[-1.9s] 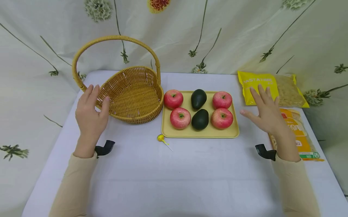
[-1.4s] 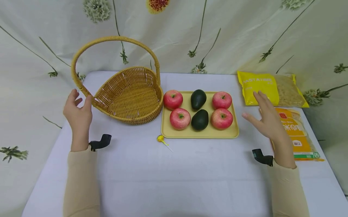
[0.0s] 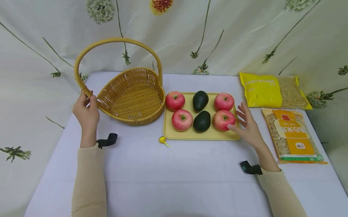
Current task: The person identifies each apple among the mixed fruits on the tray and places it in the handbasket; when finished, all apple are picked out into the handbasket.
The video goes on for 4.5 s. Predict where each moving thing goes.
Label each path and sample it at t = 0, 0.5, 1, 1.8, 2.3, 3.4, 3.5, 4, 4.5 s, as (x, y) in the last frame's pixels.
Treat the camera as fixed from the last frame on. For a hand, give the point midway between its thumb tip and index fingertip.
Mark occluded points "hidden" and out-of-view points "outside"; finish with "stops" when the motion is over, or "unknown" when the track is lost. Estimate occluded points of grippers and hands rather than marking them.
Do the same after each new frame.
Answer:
red apple: (224, 121) (224, 121) (224, 121) (224, 121) (226, 119) (196, 90) (188, 86) (144, 81) (126, 85)
right hand: (228, 113) (221, 117) (219, 119) (218, 120) (219, 118) (189, 89) (181, 85) (138, 80) (120, 84)

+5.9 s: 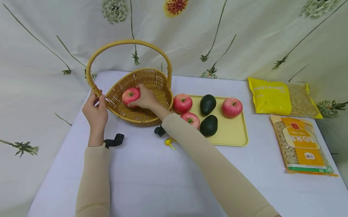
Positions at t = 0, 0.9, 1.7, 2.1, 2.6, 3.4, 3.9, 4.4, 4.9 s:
right hand: (126, 96) (127, 91) (129, 91) (129, 85) (142, 97) (189, 107) (189, 109) (186, 113) (184, 116)

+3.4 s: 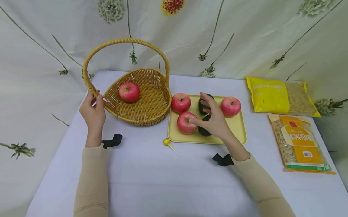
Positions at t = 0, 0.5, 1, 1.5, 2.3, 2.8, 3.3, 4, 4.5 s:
red apple: (187, 123) (187, 123) (187, 123) (187, 123) (187, 123) (188, 123) (187, 123) (187, 121) (186, 114)
right hand: (188, 106) (187, 109) (184, 113) (182, 116) (180, 120) (179, 122) (179, 122) (178, 120) (177, 112)

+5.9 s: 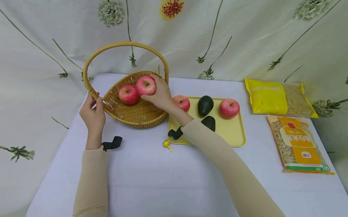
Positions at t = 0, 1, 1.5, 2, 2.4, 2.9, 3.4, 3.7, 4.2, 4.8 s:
right hand: (139, 85) (140, 84) (140, 85) (141, 87) (142, 87) (140, 85) (142, 87) (149, 92) (168, 97) (179, 94)

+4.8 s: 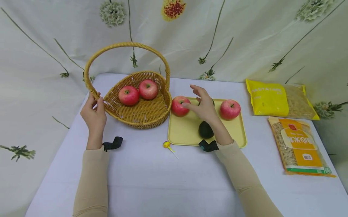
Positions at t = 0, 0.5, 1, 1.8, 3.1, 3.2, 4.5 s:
red apple: (181, 106) (181, 106) (181, 106) (181, 106) (182, 106) (182, 105) (180, 95)
right hand: (180, 95) (178, 97) (178, 99) (176, 102) (176, 103) (176, 102) (175, 93)

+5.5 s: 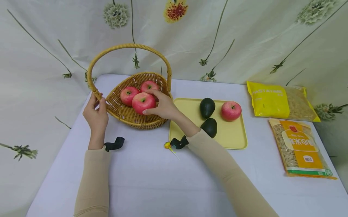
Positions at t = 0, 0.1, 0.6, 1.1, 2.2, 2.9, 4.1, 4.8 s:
red apple: (144, 103) (142, 104) (136, 107) (134, 110) (132, 112) stops
right hand: (138, 101) (136, 102) (130, 105) (128, 108) (126, 110) (130, 107) (203, 102) (237, 99)

